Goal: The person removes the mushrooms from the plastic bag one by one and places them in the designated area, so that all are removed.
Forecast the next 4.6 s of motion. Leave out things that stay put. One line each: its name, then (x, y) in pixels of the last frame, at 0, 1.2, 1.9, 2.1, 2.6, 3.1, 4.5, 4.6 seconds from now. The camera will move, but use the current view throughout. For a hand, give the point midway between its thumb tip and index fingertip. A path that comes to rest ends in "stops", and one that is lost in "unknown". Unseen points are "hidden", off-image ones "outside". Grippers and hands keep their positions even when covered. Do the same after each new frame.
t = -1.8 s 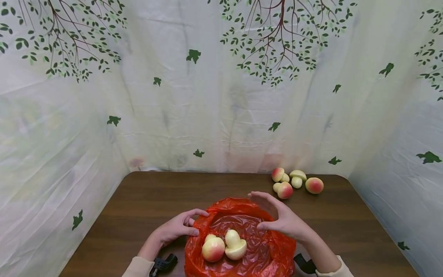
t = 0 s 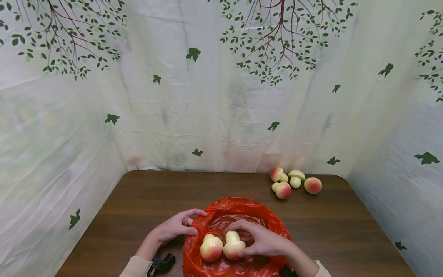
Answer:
cream and red toy mushroom: (234, 246) (252, 217) (273, 196) (280, 193) (293, 191) (297, 195) stops
right hand: (226, 240) (247, 212) (270, 192) (277, 189) (289, 187) (293, 189) stops

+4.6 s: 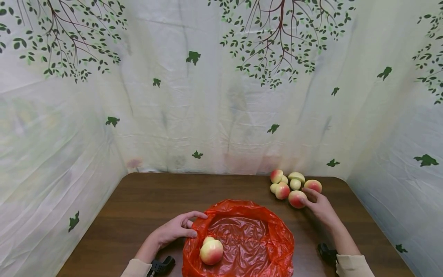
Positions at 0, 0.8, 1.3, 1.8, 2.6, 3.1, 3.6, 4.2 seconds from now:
right hand: (294, 193) (295, 190) (291, 185) (274, 187) (241, 202) (224, 213) (210, 228) (203, 244)

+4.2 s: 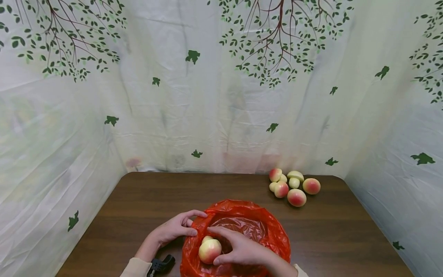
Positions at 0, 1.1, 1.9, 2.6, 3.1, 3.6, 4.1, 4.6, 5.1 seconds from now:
cream and red toy mushroom: (210, 250) (210, 254) (211, 248) (227, 224) (242, 209) (261, 193) (279, 185) (295, 181) (309, 182)
right hand: (203, 242) (203, 251) (205, 245) (221, 221) (236, 206) (256, 192) (274, 183) (290, 179) (304, 179)

